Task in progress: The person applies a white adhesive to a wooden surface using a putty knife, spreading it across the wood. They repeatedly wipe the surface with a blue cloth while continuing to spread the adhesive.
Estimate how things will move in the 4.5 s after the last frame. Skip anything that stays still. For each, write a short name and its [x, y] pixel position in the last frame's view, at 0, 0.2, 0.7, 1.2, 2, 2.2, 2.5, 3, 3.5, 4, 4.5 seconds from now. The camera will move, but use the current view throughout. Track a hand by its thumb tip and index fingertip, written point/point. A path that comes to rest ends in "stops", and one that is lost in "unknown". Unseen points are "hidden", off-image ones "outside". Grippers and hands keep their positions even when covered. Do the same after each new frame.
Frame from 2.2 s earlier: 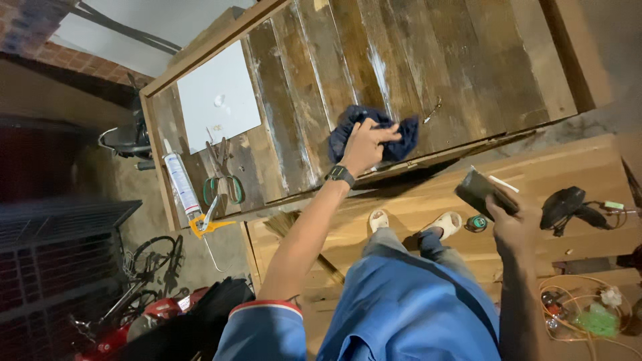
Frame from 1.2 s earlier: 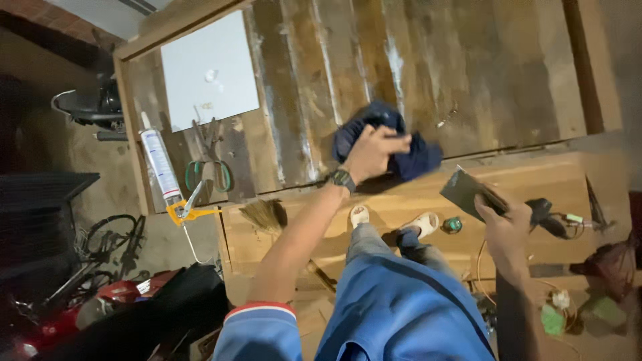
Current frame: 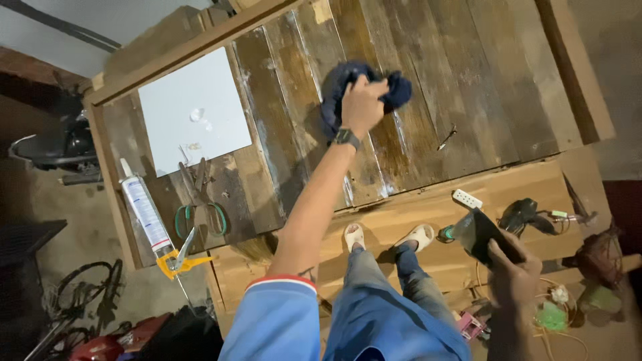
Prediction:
dark blue cloth: [361, 94] [370, 129] [363, 63] [371, 105] [280, 165] [253, 187] [246, 190] [238, 190] [243, 184] [263, 179] [251, 166]
wide putty knife: [485, 238] [487, 226] [529, 245] [509, 233] [389, 222] [284, 181] [211, 118] [205, 108] [210, 110] [291, 102] [466, 131]
left hand: [375, 99]/[388, 83] [383, 137]/[399, 125] [368, 56]/[379, 43] [382, 108]/[394, 100] [274, 173]/[267, 160] [268, 195]/[264, 184] [256, 195]/[259, 192] [250, 196]/[254, 193] [252, 193]/[256, 185] [274, 187]/[275, 180] [258, 168]/[256, 158]
right hand: [489, 241]/[489, 228] [494, 229]/[493, 219] [533, 250]/[534, 239] [516, 238]/[513, 227] [392, 219]/[391, 212] [277, 183]/[279, 176] [216, 114]/[211, 116] [209, 103]/[209, 106] [214, 103]/[215, 107] [279, 113]/[273, 105] [459, 126]/[464, 117]

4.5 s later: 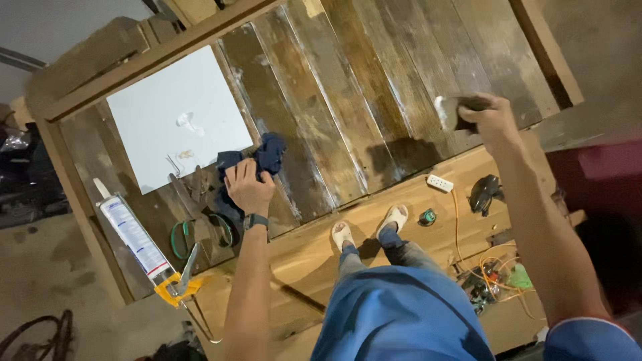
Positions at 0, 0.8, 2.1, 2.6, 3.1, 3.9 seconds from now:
dark blue cloth: [249, 170] [248, 168] [248, 167] [247, 168] [255, 189] [254, 190]
wide putty knife: [461, 112] [417, 108] [426, 150] [428, 153] [412, 100] [410, 115]
left hand: [257, 172]/[254, 162] [256, 173]/[253, 161] [257, 173]/[254, 161] [256, 173]/[254, 163] [265, 194]/[264, 186] [266, 197]/[263, 189]
right hand: [456, 108]/[458, 100] [426, 102]/[424, 109] [432, 149]/[434, 160] [429, 136]/[431, 139] [422, 98]/[422, 97] [420, 111]/[415, 115]

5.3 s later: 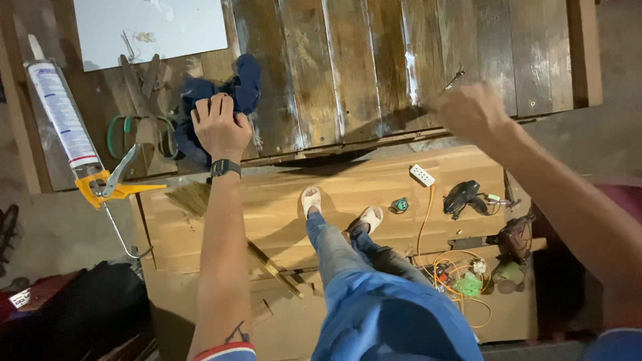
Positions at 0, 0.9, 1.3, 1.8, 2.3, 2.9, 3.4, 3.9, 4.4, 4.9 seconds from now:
dark blue cloth: [218, 102] [217, 102] [217, 102] [217, 102] [218, 101] [218, 93] [217, 71] [230, 56] outside [391, 33]
wide putty knife: [429, 106] [420, 56] [418, 51] [422, 80] [429, 110] [429, 120] [426, 134] [409, 151] [457, 217] [466, 230]
left hand: [231, 113]/[229, 101] [230, 113]/[230, 103] [229, 113]/[230, 102] [231, 114]/[230, 104] [231, 111]/[230, 99] [233, 101]/[231, 88] [235, 75]/[236, 62] [236, 66]/[240, 49] outside [395, 45]/[408, 34]
right hand: [449, 100]/[448, 105] [433, 49]/[425, 54] [437, 46]/[437, 55] [440, 73]/[435, 78] [443, 113]/[455, 122] [431, 132]/[437, 137] [429, 138]/[436, 147] [420, 157]/[422, 154] [463, 228]/[467, 204] [466, 233]/[470, 223]

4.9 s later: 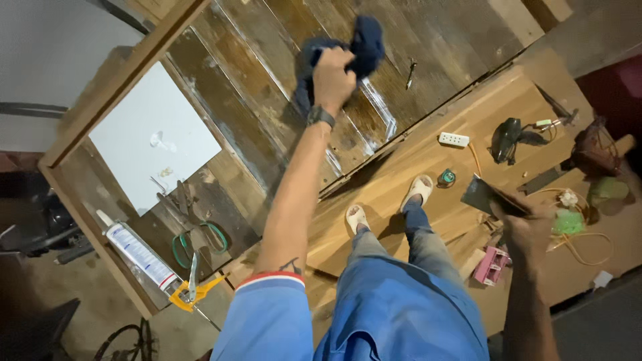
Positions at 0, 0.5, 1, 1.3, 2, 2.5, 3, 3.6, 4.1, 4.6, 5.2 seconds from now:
dark blue cloth: [338, 62] [368, 109] [375, 139] [304, 29] [377, 122] [297, 142] [242, 138] stops
wide putty knife: [494, 200] [471, 210] [475, 215] [493, 209] [479, 141] [466, 127] outside outside outside outside outside
left hand: [347, 70]/[353, 54] [373, 121]/[389, 106] [360, 133]/[372, 120] [313, 22]/[305, 19] [387, 127]/[396, 124] [295, 137]/[296, 145] [259, 127]/[252, 127] stops
right hand: [494, 202]/[495, 190] [471, 215]/[473, 199] [477, 228]/[479, 207] [494, 215]/[500, 205] [481, 144]/[478, 137] [467, 133]/[463, 127] outside outside outside outside outside

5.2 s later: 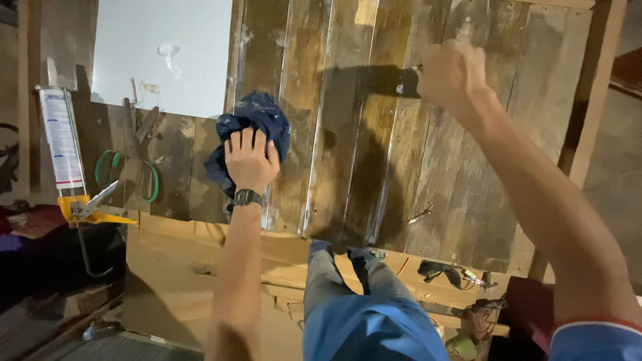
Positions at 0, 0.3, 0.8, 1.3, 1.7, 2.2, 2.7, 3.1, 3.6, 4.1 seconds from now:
dark blue cloth: [249, 137] [251, 137] [250, 137] [250, 138] [248, 136] [249, 137] [249, 136] [249, 135] [246, 137] [375, 45]
wide putty knife: [420, 76] [401, 92] [414, 75] hidden hidden hidden hidden hidden hidden [564, 191]
left hand: [267, 138]/[260, 136] [269, 139]/[261, 134] [269, 139]/[262, 134] [265, 138]/[264, 132] [260, 134]/[263, 132] [269, 138]/[263, 134] [270, 139]/[262, 135] [270, 140]/[262, 136] [260, 139]/[259, 136] [381, 28]/[391, 13]
right hand: [433, 70]/[440, 86] [421, 91]/[418, 96] [423, 86]/[428, 84] [403, 76]/[399, 79] [391, 69]/[394, 70] [403, 54]/[406, 61] [409, 45]/[412, 45] [412, 26]/[417, 32] [389, 22]/[388, 26] [573, 197]/[575, 172]

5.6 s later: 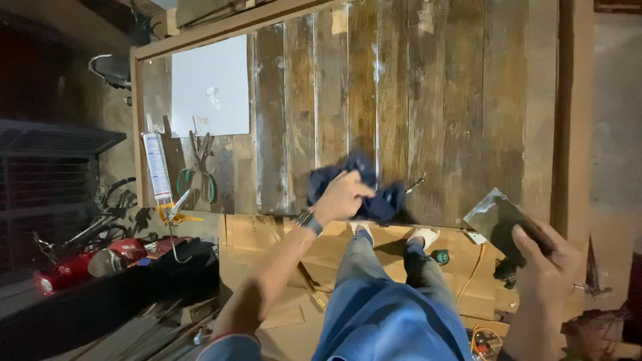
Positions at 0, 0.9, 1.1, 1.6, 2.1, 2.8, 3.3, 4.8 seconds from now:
dark blue cloth: [357, 191] [251, 176] [253, 179] [243, 180] [243, 178] [245, 178] [257, 173] [295, 155]
wide putty knife: [505, 225] [244, 119] [218, 96] [216, 94] [218, 93] [222, 121] [406, 60] [422, 5]
left hand: [357, 196]/[373, 196] [260, 179]/[258, 184] [259, 180]/[255, 187] [247, 179]/[250, 184] [248, 178]/[252, 186] [253, 178]/[250, 187] [259, 168]/[262, 180] [307, 145]/[302, 151]
right hand: [517, 230]/[517, 215] [247, 123]/[245, 120] [228, 95]/[228, 96] [218, 89]/[221, 94] [220, 90]/[219, 93] [222, 116]/[217, 118] [389, 66]/[409, 43] outside/[414, 10]

